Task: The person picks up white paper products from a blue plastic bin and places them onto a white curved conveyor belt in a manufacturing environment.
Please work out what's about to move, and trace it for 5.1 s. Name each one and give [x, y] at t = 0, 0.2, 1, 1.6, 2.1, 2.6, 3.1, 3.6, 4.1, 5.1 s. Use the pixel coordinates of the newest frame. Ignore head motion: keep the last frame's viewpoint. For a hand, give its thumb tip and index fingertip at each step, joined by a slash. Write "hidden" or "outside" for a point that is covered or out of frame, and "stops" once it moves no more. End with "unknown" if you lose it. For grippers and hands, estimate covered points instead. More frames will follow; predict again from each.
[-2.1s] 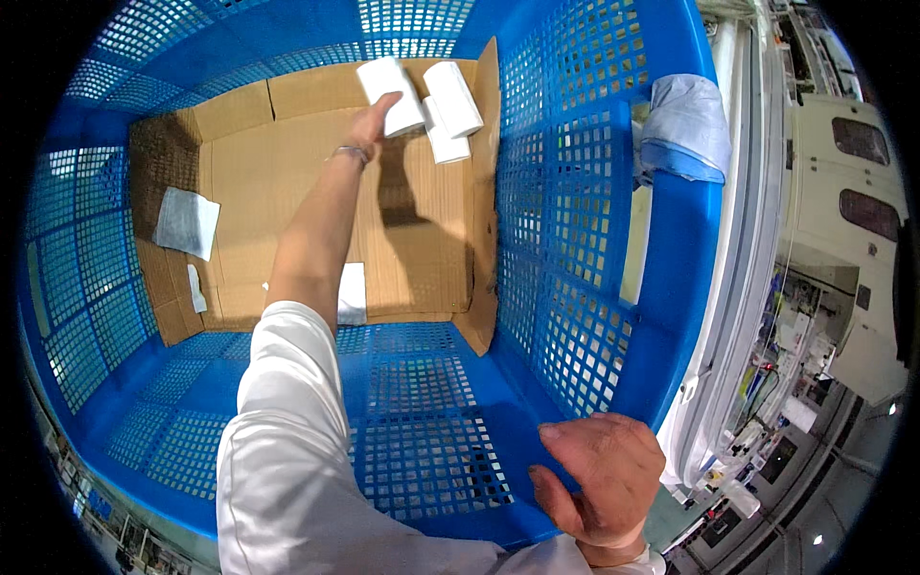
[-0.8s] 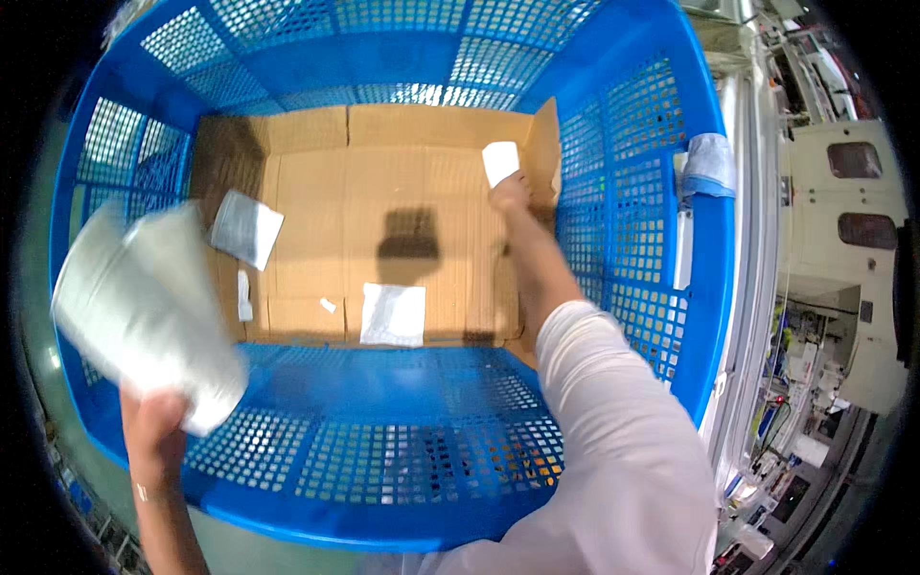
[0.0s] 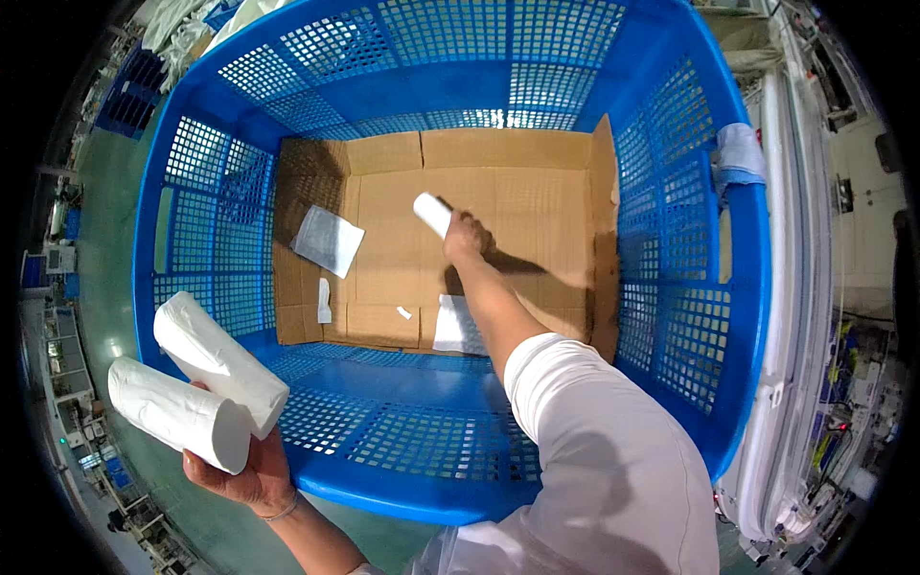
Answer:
white paper roll: [178, 414] [190, 381] [871, 382] [843, 436] [831, 408] [810, 435] [808, 440] [800, 442] stops
white paper roll: [221, 359] [240, 357] hidden hidden [852, 486] hidden hidden hidden [793, 519] [812, 520]
white paper roll: [436, 216] [427, 198] [842, 370] [833, 452] [816, 466] [800, 498] [799, 505] [792, 516] [782, 533] [792, 522]
left hand: [187, 460]/[193, 384] [198, 405]/[214, 356] [855, 445]/[854, 362] [837, 460]/[832, 440] [817, 436]/[820, 411] [807, 444]/[815, 416] [806, 448]/[812, 422] [800, 449]/[806, 421] [796, 453]/[802, 426] [798, 453]/[808, 429]
right hand: [441, 237]/[458, 216] [445, 228]/[452, 206] [825, 406]/[822, 373] [818, 482]/[819, 433] [794, 498]/[803, 463] [786, 530]/[793, 494] [785, 536]/[791, 500] [778, 544]/[786, 511] [769, 555]/[777, 524] [776, 550]/[787, 513]

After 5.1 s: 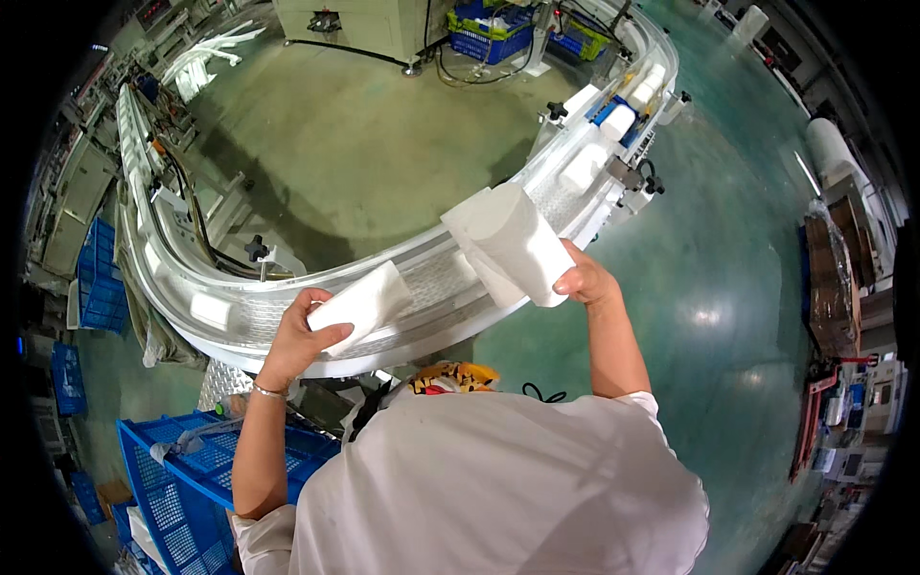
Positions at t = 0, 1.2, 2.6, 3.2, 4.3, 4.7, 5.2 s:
white paper roll: [474, 252] [521, 220] hidden hidden hidden hidden hidden
white paper roll: [522, 244] [570, 213] [440, 253] [407, 269] hidden hidden hidden
white paper sheet: hidden hidden hidden [317, 515] [317, 515] [324, 510] [298, 548]
left hand: [350, 329]/[335, 301] [355, 314]/[341, 298] [312, 378]/[302, 367] [324, 444]/[316, 436] outside [331, 505]/[323, 494] [301, 550]/[288, 549]
right hand: [560, 284]/[516, 245] [591, 264]/[564, 218] [482, 244]/[448, 236] [451, 256]/[438, 235] [212, 442]/[205, 424] [211, 446]/[199, 415] [213, 414]/[205, 385]

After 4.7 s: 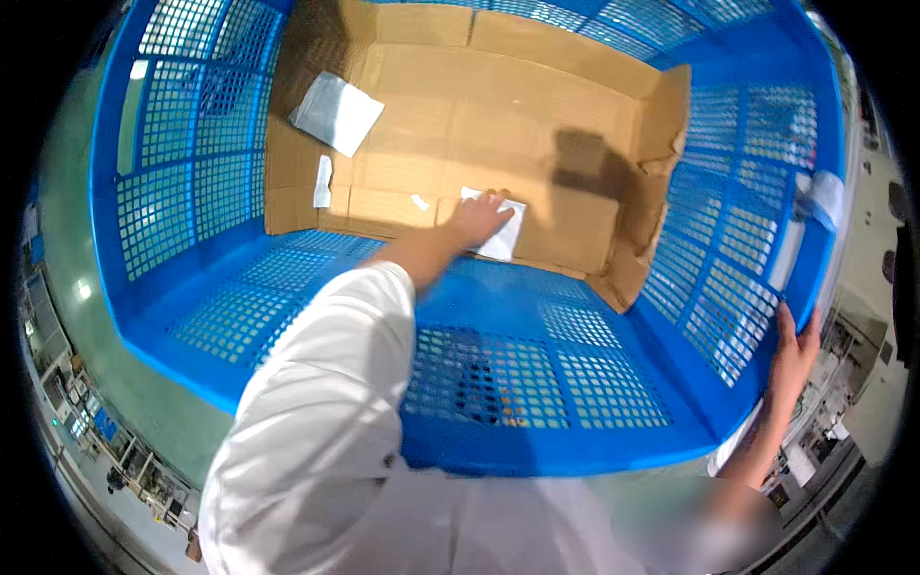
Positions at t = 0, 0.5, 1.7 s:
white paper sheet: [496, 226] [362, 134] [383, 164]
thin grayish paper sheet: [338, 114] [338, 114] [379, 158]
left hand: [493, 225]/[505, 210] [347, 131]/[338, 104] [365, 179]/[363, 165]

